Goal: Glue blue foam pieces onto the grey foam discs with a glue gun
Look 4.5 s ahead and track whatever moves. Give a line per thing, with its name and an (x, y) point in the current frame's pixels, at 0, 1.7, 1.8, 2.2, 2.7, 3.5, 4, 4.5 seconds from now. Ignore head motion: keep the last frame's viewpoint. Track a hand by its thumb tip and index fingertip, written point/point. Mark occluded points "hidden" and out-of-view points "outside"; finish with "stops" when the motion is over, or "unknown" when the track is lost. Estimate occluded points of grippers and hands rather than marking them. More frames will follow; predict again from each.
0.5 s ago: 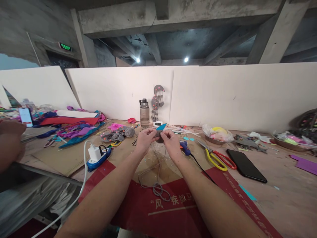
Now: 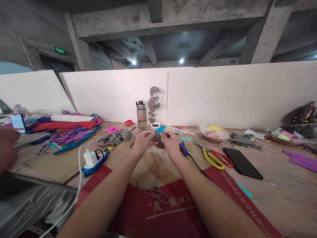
blue foam crescent wrapped in grey yarn: (158, 135) (145, 127) (145, 127) (148, 127) stops
dark blue hot glue gun: (182, 147) (179, 136) (177, 135) (168, 131) (165, 132) (165, 132) (166, 131) (177, 141)
left hand: (158, 133)/(156, 135) (144, 125)/(143, 128) (144, 125)/(143, 127) (147, 127)/(145, 127) stops
right hand: (160, 133)/(161, 136) (176, 145)/(179, 147) unknown

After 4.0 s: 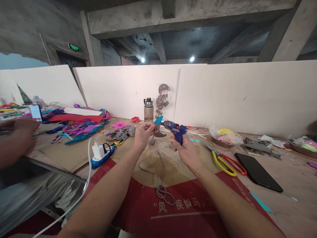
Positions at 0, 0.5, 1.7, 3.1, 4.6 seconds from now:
dark blue hot glue gun: (176, 130) (185, 142) (189, 148) stops
right hand: (173, 139)/(174, 137) (184, 144)/(188, 144) (163, 131)/(159, 129) (164, 131)/(158, 130) (167, 127)/(166, 130)

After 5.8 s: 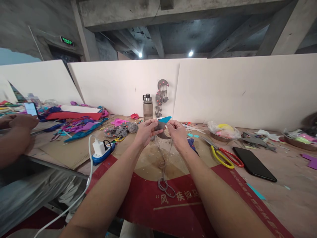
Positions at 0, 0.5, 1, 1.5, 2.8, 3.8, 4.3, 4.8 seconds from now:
left hand: (160, 122)/(157, 124) (158, 123)/(154, 124) (157, 124)/(155, 124) (157, 125)/(155, 125) (164, 131)/(162, 127) (165, 128)/(164, 132) (162, 128)/(163, 128) (163, 125)/(160, 127)

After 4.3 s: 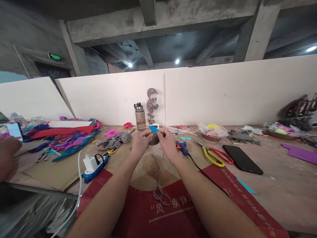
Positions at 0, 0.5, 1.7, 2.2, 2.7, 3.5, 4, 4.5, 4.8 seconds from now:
blue foam crescent wrapped in grey yarn: (154, 134) (152, 134) (146, 131) (148, 131) stops
dark blue hot glue gun: (182, 146) (182, 146) (176, 143) (167, 130) (165, 133) (164, 133) (168, 132) (170, 144) (180, 146)
left hand: (153, 135)/(154, 135) (153, 133)/(151, 135) (145, 130)/(144, 131) (148, 130)/(148, 132) (152, 131)/(151, 133) (149, 132)/(149, 133) (147, 130)/(147, 132) (149, 132)/(150, 131) (148, 132)/(149, 131)
right hand: (158, 133)/(158, 136) (156, 133)/(155, 136) (179, 148)/(185, 149) (167, 139)/(166, 133) (165, 143)/(163, 135) (165, 143)/(164, 133) (168, 142)/(168, 136) (170, 139)/(174, 134) (148, 137)/(152, 134)

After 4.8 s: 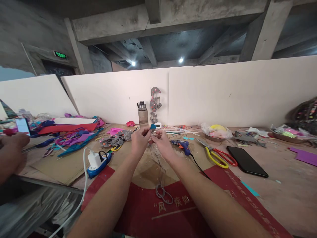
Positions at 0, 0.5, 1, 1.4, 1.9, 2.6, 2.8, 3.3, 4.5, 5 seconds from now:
blue foam crescent wrapped in grey yarn: (152, 130) (155, 131) (156, 132) (156, 132) (156, 132) (158, 132) (160, 131) (158, 132) (150, 130) (145, 127)
left hand: (151, 131)/(152, 129) (155, 131)/(155, 132) (156, 131)/(155, 133) (156, 130)/(155, 133) (154, 131)/(155, 132) (158, 132)/(157, 133) (161, 134)/(159, 133) (158, 134)/(157, 135) (150, 128)/(147, 130) (143, 125)/(142, 127)
right hand: (151, 135)/(155, 133) (161, 131)/(161, 133) (163, 131)/(161, 131) (162, 130)/(161, 132) (160, 131)/(160, 133) (159, 132)/(158, 135) (161, 132)/(159, 134) (160, 134)/(163, 132) (157, 137)/(156, 139) (179, 138)/(186, 143)

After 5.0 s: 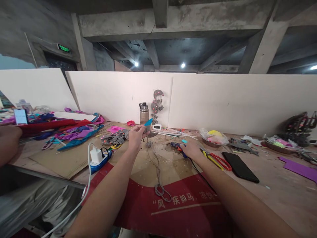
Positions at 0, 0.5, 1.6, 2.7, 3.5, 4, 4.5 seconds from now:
blue foam crescent wrapped in grey yarn: (148, 128) (150, 129) (153, 130) (153, 130) (154, 130) (154, 129) (157, 132)
dark blue hot glue gun: (177, 146) (178, 130) (167, 133) (169, 132) (178, 142) (182, 148) (182, 148)
left hand: (147, 126)/(145, 128) (149, 127)/(147, 129) (153, 129)/(151, 130) (153, 129)/(151, 130) (153, 129)/(151, 130) (154, 131)/(153, 129) (158, 130)/(156, 132)
right hand: (179, 141)/(185, 146) (175, 138)/(176, 134) (165, 141)/(165, 133) (168, 140)/(167, 132) (177, 143)/(182, 145) (153, 134)/(157, 132) (161, 134)/(159, 135)

